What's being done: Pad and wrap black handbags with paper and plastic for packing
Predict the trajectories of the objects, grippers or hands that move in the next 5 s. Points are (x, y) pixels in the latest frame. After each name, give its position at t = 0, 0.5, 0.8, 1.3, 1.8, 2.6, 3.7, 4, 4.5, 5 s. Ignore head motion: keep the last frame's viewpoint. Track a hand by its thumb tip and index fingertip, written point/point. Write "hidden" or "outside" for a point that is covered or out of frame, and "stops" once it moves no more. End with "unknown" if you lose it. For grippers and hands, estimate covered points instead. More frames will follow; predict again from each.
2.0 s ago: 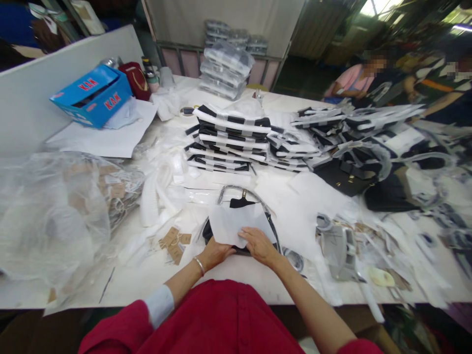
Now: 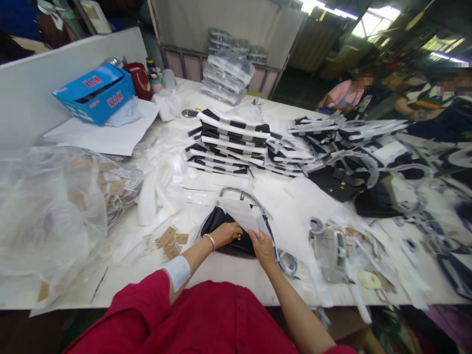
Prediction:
translucent white paper sheet: (243, 214) (244, 215) (248, 217) (239, 226) (236, 226) (236, 227) (235, 226) (236, 226) (235, 227) (234, 229)
left hand: (240, 235)/(243, 237) (240, 236)/(241, 237) (239, 236)/(242, 234) (230, 256)/(236, 254) (228, 248)/(232, 247) (234, 248)/(237, 245) (232, 248)/(234, 246) (231, 247)/(231, 244) (222, 246)/(232, 243) (223, 267)/(235, 247)
right hand: (251, 231)/(249, 230) (250, 231)/(248, 231) (255, 234)/(247, 223) (236, 249)/(234, 234) (235, 255)/(238, 234) (238, 257)/(237, 237) (244, 240)/(241, 238) (239, 255)/(237, 245) (251, 250)/(238, 242) (241, 237)/(239, 235)

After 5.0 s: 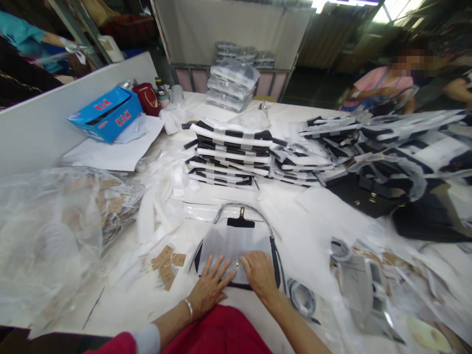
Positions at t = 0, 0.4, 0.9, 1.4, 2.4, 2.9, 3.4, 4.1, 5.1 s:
black handbag: (237, 257) (237, 256) (241, 256) (239, 261) (238, 255) (239, 256) (237, 264) (238, 264) (237, 268)
translucent white paper sheet: (236, 250) (236, 249) (237, 253) (238, 257) (238, 251) (238, 255) (239, 262) (243, 263) (239, 267)
left hand: (223, 296)/(237, 273) (232, 294)/(237, 272) (246, 226)/(245, 222) (237, 262)/(243, 255) (237, 247)/(235, 230) (236, 243)/(231, 240) (235, 243)/(230, 240) (238, 243)/(231, 241) (223, 239)/(230, 235)
right hand: (242, 261)/(241, 258) (236, 264)/(233, 246) (236, 263)/(233, 245) (235, 263)/(235, 247) (239, 247)/(243, 232) (242, 243)/(245, 240) (253, 240)/(259, 246) (246, 221)/(251, 219) (238, 272)/(232, 266)

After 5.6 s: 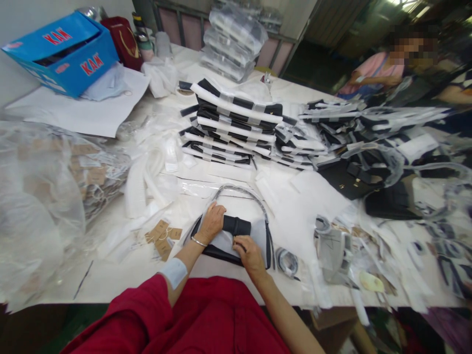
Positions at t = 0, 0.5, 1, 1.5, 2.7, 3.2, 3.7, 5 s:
black handbag: (232, 241) (233, 240) (234, 240) (232, 241) (231, 241) (234, 240) (238, 216) (240, 218)
translucent white paper sheet: (233, 240) (231, 237) (228, 234) (226, 236) (222, 232) (223, 232) (234, 215) (236, 217)
left hand: (221, 214)/(228, 214) (221, 215)/(229, 214) (228, 260)/(236, 249) (228, 264)/(237, 248) (230, 267)/(234, 252) (225, 267)/(234, 248) (231, 232)/(231, 222) (224, 233)/(235, 219)
right hand: (236, 244)/(232, 241) (233, 246)/(229, 240) (233, 245)/(233, 244) (233, 247)/(233, 245) (233, 247)/(229, 248) (233, 251)/(235, 243) (250, 237)/(249, 218) (246, 239)/(244, 220)

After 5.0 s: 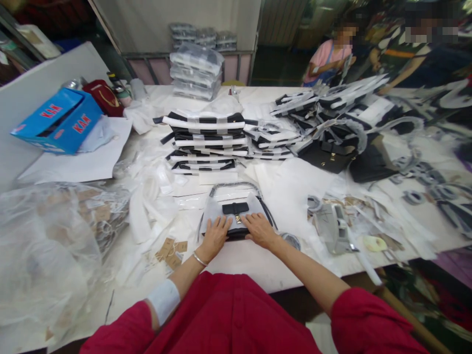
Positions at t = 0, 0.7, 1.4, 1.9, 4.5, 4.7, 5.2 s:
white foam tube: hidden hidden hidden hidden (412, 193) (365, 230) (258, 240)
left hand: (225, 234)/(232, 219) (219, 241)/(237, 234) (222, 245)/(241, 238) (225, 247)/(241, 240) (233, 245)/(241, 236) (229, 242)/(239, 231) (228, 236)/(240, 228)
right hand: (245, 234)/(240, 218) (249, 234)/(240, 224) (255, 210)/(250, 208) (253, 216)/(249, 205) (417, 211)/(412, 215) (364, 240)/(356, 241) (230, 242)/(234, 245)

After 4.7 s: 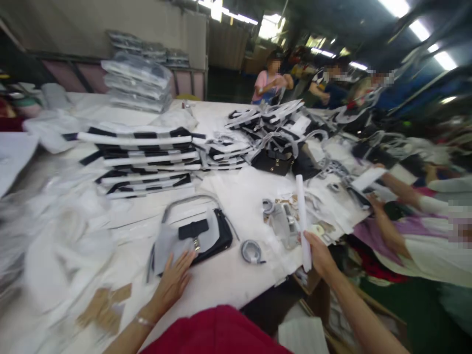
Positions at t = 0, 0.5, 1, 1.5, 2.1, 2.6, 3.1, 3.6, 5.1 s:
translucent white paper sheet: (186, 241) (188, 241) (188, 241) (187, 242) (187, 244) (185, 244) (183, 242) (189, 238) (187, 253)
white foam tube: (303, 222) (217, 258) (217, 255) (187, 269) hidden hidden hidden hidden hidden
left hand: (185, 271)/(195, 255) (184, 264)/(198, 250) (184, 266)/(197, 252) (184, 268)/(198, 251) (187, 272)/(199, 257) (184, 272)/(198, 257) (186, 264)/(195, 246) (188, 254)/(197, 243) (197, 269)/(199, 261)
right hand: (303, 232)/(299, 234) (184, 271)/(190, 273) (219, 250)/(221, 253) (199, 255)/(200, 257) (210, 239)/(208, 245) (210, 241)/(209, 245) (209, 238)/(206, 243) (207, 245)/(203, 253) (185, 191)/(180, 185)

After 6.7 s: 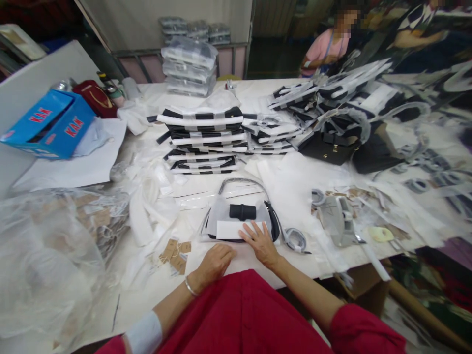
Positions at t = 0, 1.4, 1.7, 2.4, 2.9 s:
left hand: (232, 255)/(241, 249) (241, 247)/(246, 230) (242, 247)/(247, 231) (239, 242)/(245, 227) (237, 236)/(244, 227)
right hand: (254, 241)/(240, 232) (264, 243)/(270, 245) (264, 239)/(256, 240) (254, 230)/(254, 230) (250, 228)/(250, 233)

